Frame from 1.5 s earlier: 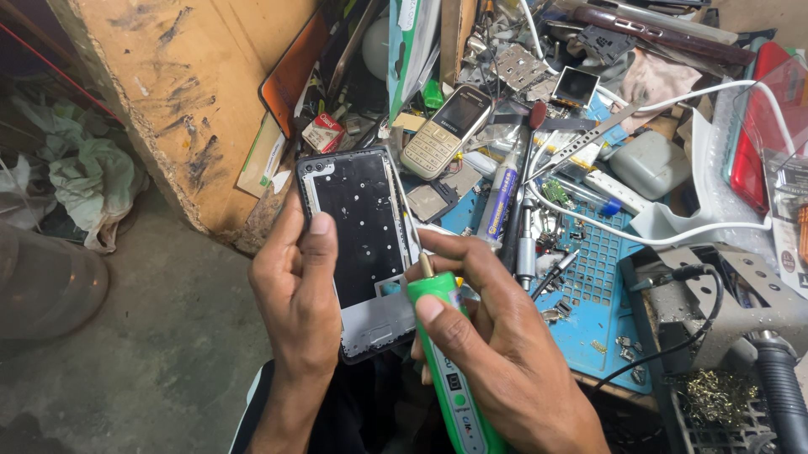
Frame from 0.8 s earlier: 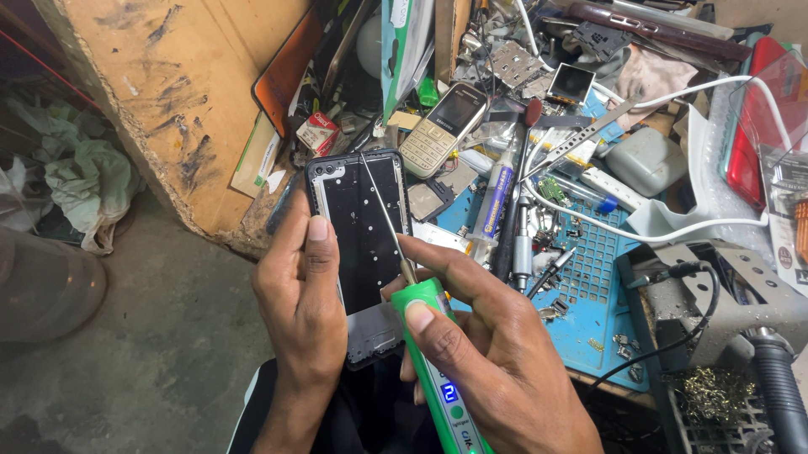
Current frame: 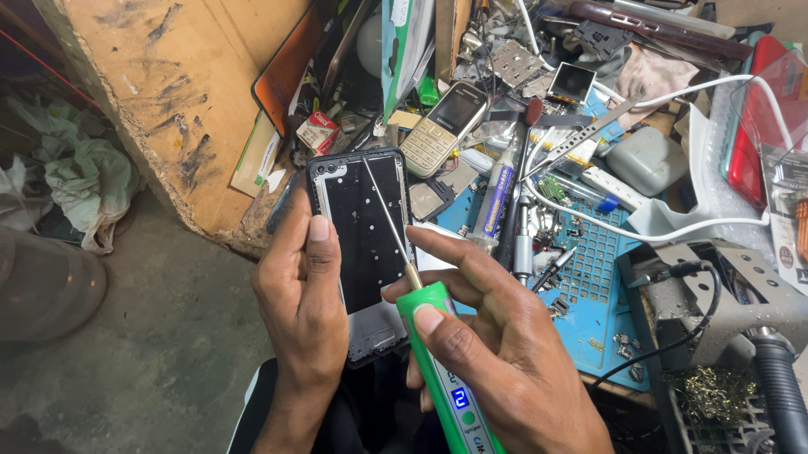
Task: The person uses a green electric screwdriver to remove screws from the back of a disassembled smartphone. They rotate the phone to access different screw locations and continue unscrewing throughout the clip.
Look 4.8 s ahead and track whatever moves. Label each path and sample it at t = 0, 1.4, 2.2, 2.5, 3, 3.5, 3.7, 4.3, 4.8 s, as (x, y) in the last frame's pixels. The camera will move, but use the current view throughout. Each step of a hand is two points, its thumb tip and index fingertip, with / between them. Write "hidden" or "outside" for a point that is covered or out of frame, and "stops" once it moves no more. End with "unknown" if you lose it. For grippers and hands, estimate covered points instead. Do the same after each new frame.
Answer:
disassembled smartphone: (365, 255) (370, 254) (372, 255) (374, 256) (368, 256) (365, 255) (366, 256) (358, 255) (323, 242)
green electric screwdriver: (438, 339) (447, 342) (423, 355) (421, 354) (421, 351) (452, 336) (458, 333) (459, 334) (453, 352)
left hand: (315, 219)/(314, 167) (323, 221)/(316, 170) (326, 223)/(322, 175) (325, 226)/(322, 175) (319, 223)/(323, 179) (316, 222)/(317, 172) (318, 221)/(317, 172) (307, 219)/(308, 168) (255, 211)/(278, 164)
right hand: (421, 315)/(411, 238) (434, 319)/(424, 238) (402, 338)/(400, 265) (398, 342)/(398, 261) (397, 340)/(399, 261) (435, 313)/(431, 254) (439, 307)/(442, 250) (439, 309)/(436, 253) (430, 338)/(427, 275)

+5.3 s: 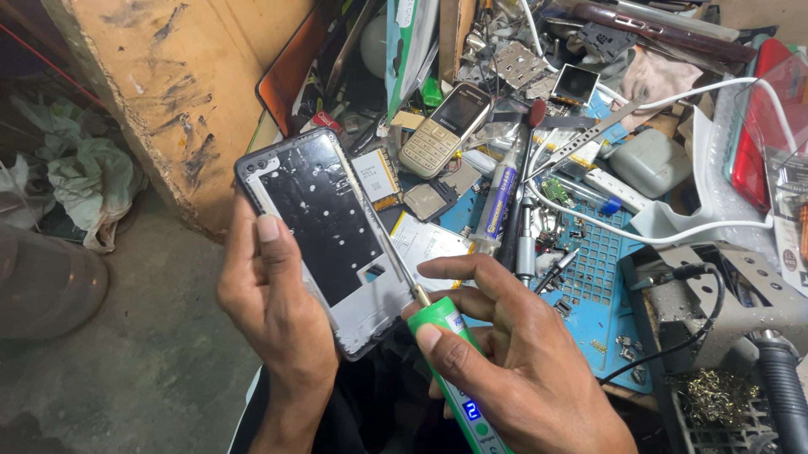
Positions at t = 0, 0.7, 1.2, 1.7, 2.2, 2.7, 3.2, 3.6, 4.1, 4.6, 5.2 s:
disassembled smartphone: (326, 242) (299, 219) (310, 187) (317, 196) (307, 201) (294, 204) (263, 203) (247, 199) (222, 192) (215, 194) (225, 193)
green electric screwdriver: (451, 352) (455, 357) (460, 341) (442, 341) (452, 337) (453, 335) (443, 339) (440, 342) (434, 350) (431, 351) (423, 352)
left hand: (264, 214)/(277, 169) (237, 209)/(251, 180) (300, 218)/(252, 174) (319, 236)/(238, 194) (314, 238)/(231, 204) (309, 239)/(214, 204) (285, 232)/(183, 207) (268, 226)/(157, 201) (246, 220)/(126, 203) (238, 219)/(112, 203) (245, 224)/(132, 205)
right hand: (428, 337)/(422, 277) (428, 341)/(422, 289) (435, 312)/(444, 269) (419, 312)/(434, 263) (430, 307)/(450, 261) (431, 302)/(452, 256) (419, 311)/(440, 261) (416, 319)/(435, 266) (405, 331)/(422, 278) (404, 334)/(419, 279) (392, 339)/(408, 283)

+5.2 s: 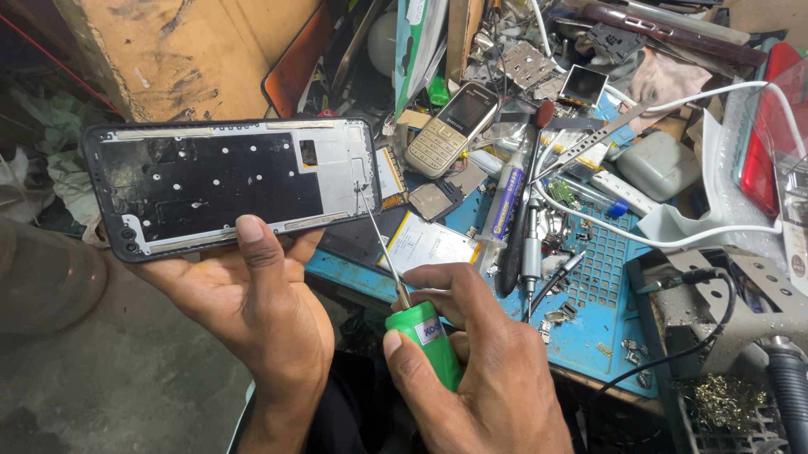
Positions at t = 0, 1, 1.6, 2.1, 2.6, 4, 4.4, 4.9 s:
disassembled smartphone: (234, 187) (225, 186) (226, 190) (192, 195) (182, 194) (268, 201) stops
green electric screwdriver: (427, 349) (433, 352) (469, 340) (403, 352) (369, 364) (425, 391) stops
left hand: (253, 217)/(140, 196) (243, 214)/(139, 190) (246, 216)/(138, 191) (224, 221)/(121, 212) (213, 222)/(120, 211) (265, 225)/(204, 200) stops
right hand: (396, 336)/(413, 280) (400, 340)/(419, 288) (453, 312)/(460, 269) (383, 318)/(395, 281) (334, 347)/(349, 313) (396, 361)/(391, 348) (392, 364)/(389, 345) (397, 362)/(396, 345)

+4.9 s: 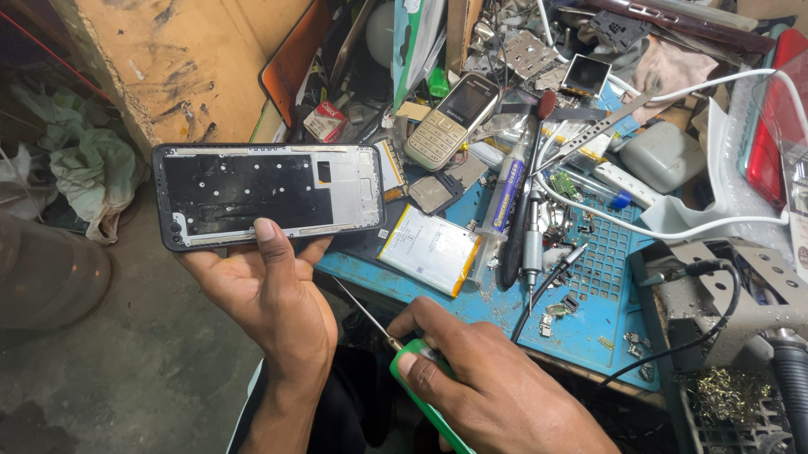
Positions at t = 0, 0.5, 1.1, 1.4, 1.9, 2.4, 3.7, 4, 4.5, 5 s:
disassembled smartphone: (269, 195) (274, 194) (287, 203) (286, 200) (282, 195) (278, 190) (330, 189) (347, 190) (331, 190) (318, 186)
green electric screwdriver: (427, 385) (405, 378) (425, 383) (422, 386) (404, 376) (436, 380) (478, 327) (421, 324) (410, 335) (429, 330)
left hand: (270, 218)/(201, 191) (272, 217)/(208, 190) (282, 226)/(221, 199) (282, 224)/(222, 195) (279, 218)/(220, 192) (272, 218)/(219, 187) (291, 225)/(268, 187) (297, 231)/(297, 189) (289, 227)/(277, 191) (273, 223)/(267, 182)
right hand: (400, 356)/(400, 339) (376, 347)/(376, 338) (396, 355)/(396, 338) (392, 359)/(390, 340) (375, 354)/(375, 334) (410, 359)/(405, 332) (433, 314)/(452, 267) (392, 319)/(407, 248) (376, 319)/(372, 277) (388, 316)/(391, 286)

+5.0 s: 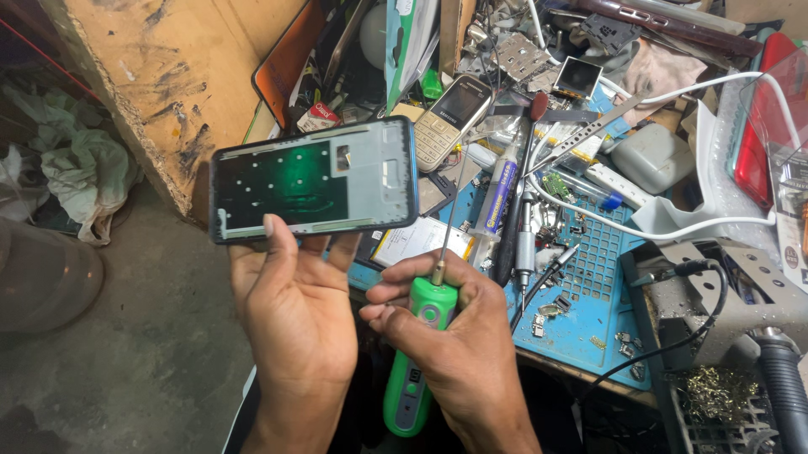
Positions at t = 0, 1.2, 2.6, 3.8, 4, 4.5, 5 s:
disassembled smartphone: (313, 182) (295, 183) (292, 187) (327, 188) (328, 188) (319, 189) (317, 188)
green electric screwdriver: (424, 327) (449, 334) (441, 315) (404, 326) (396, 328) (424, 321) (424, 322)
left hand: (268, 218)/(262, 177) (283, 217)/(230, 180) (294, 221)/(224, 186) (330, 228)/(269, 189) (328, 228)/(265, 188) (326, 222)/(250, 185) (323, 224)/(249, 187)
right hand: (383, 312)/(387, 282) (408, 328)/(440, 258) (422, 283)/(431, 238) (379, 306)/(382, 256) (373, 306)/(374, 257) (399, 294)/(406, 245) (398, 296)/(405, 248)

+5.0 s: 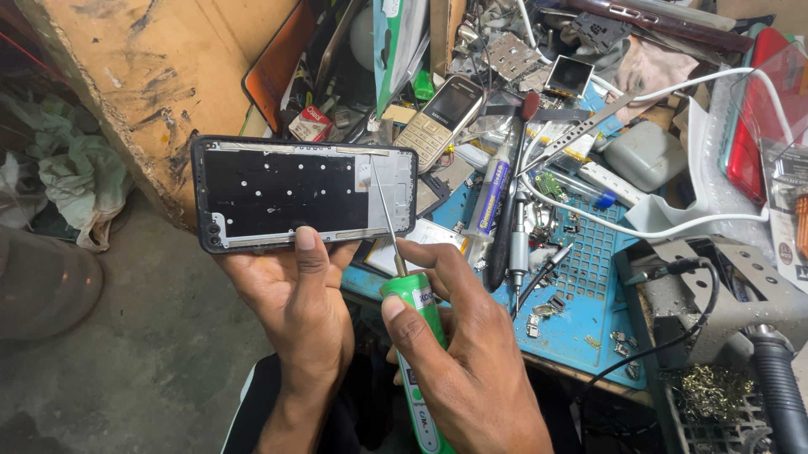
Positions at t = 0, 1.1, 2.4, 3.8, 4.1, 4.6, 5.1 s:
disassembled smartphone: (306, 194) (292, 190) (341, 197) (341, 199) (330, 213) (340, 217) (377, 240)
green electric screwdriver: (415, 327) (409, 331) (401, 349) (441, 324) (487, 308) (492, 309) (530, 303)
left hand: (312, 230)/(238, 196) (293, 229)/(228, 192) (269, 233)/(299, 217) (243, 243)/(287, 205) (215, 234)/(261, 186) (219, 214)/(274, 190) (204, 223)/(340, 189)
right hand: (388, 301)/(396, 253) (381, 323)/(382, 263) (363, 365)/(355, 282) (405, 327)/(408, 249) (428, 295)/(464, 230) (441, 286)/(471, 254) (481, 273)/(515, 258)

